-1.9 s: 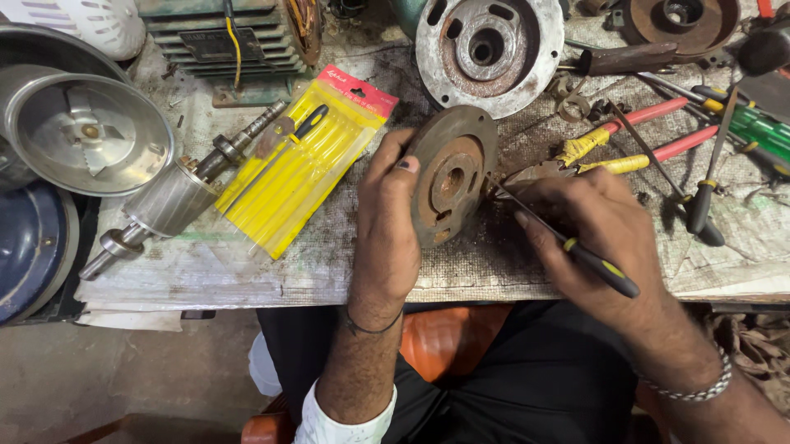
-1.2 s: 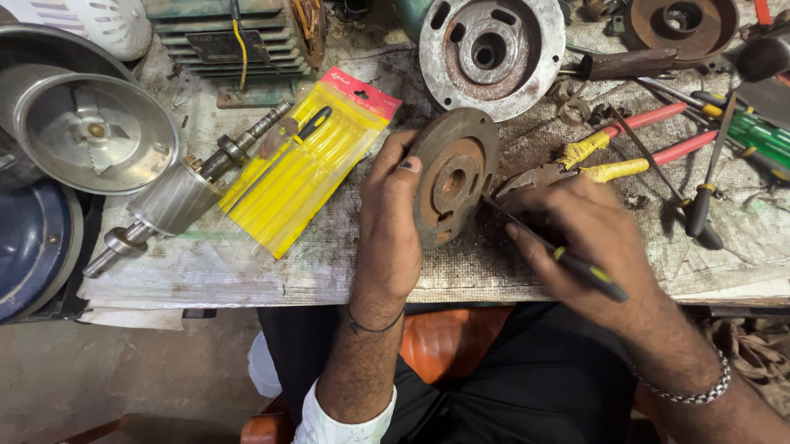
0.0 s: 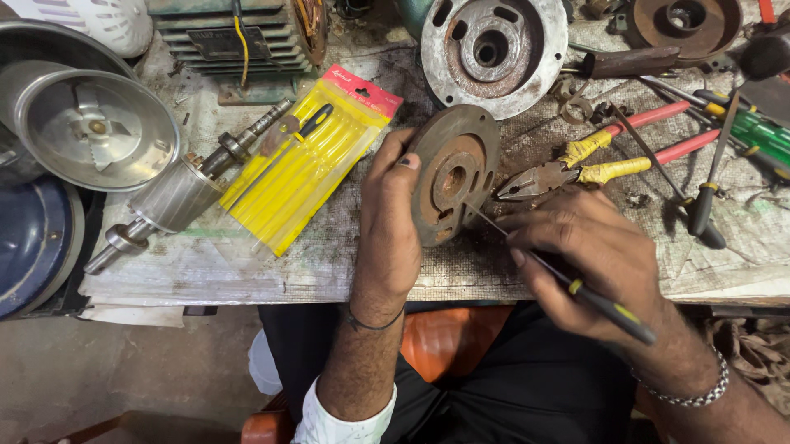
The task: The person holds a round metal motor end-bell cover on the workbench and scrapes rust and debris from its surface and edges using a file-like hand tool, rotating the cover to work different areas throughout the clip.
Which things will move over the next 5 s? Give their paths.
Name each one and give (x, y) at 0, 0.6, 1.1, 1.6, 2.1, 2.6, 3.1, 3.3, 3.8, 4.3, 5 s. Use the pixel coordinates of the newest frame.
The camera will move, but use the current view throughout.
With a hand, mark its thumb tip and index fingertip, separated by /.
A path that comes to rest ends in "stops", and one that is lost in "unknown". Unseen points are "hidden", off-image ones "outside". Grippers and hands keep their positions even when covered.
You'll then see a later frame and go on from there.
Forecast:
rusty round motor end-bell cover: (453, 176) (456, 181) (445, 184) (436, 182) (436, 187) (431, 186) (432, 183) (430, 182) (431, 185) (421, 178) (415, 171)
needle file with black and yellow handle: (570, 284) (530, 310) (535, 292) (525, 291) (520, 296) (515, 303) (528, 290) (527, 291) (513, 301) (498, 308) (506, 290)
left hand: (406, 158)/(439, 139) (405, 158)/(442, 151) (420, 144)/(428, 158) (393, 161)/(402, 165) (429, 155)/(434, 115) (406, 148)/(422, 129) (408, 147)/(419, 132) (398, 143)/(415, 129) (392, 148)/(408, 136) (377, 137)/(393, 120) (375, 137)/(384, 112)
right hand: (524, 257)/(522, 240) (486, 284)/(477, 256) (491, 274)/(482, 245) (488, 270)/(480, 240) (491, 287)/(478, 262) (483, 287)/(475, 266) (502, 279)/(493, 253) (498, 281)/(489, 254) (492, 276)/(487, 257) (480, 283)/(470, 257) (481, 267)/(469, 243)

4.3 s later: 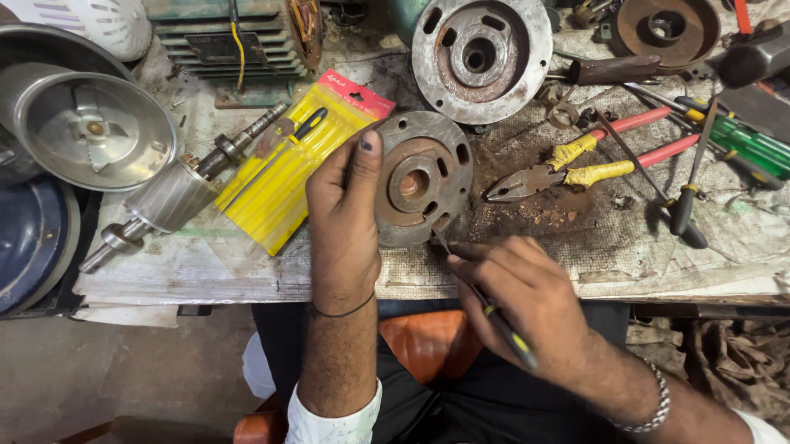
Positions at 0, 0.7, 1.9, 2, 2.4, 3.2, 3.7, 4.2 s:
needle file with black and yellow handle: (489, 308) (496, 290) (524, 265) (532, 266) (524, 273) (523, 269) (524, 275) (523, 283)
left hand: (370, 140)/(386, 124) (369, 140)/(377, 116) (403, 155)/(393, 115) (403, 160)/(395, 118) (406, 158)/(395, 116) stops
right hand: (472, 283)/(461, 258) (472, 267)/(460, 244) (498, 262)/(484, 236) (497, 266)/(481, 239) (494, 264)/(483, 242) (501, 270)/(485, 242) stops

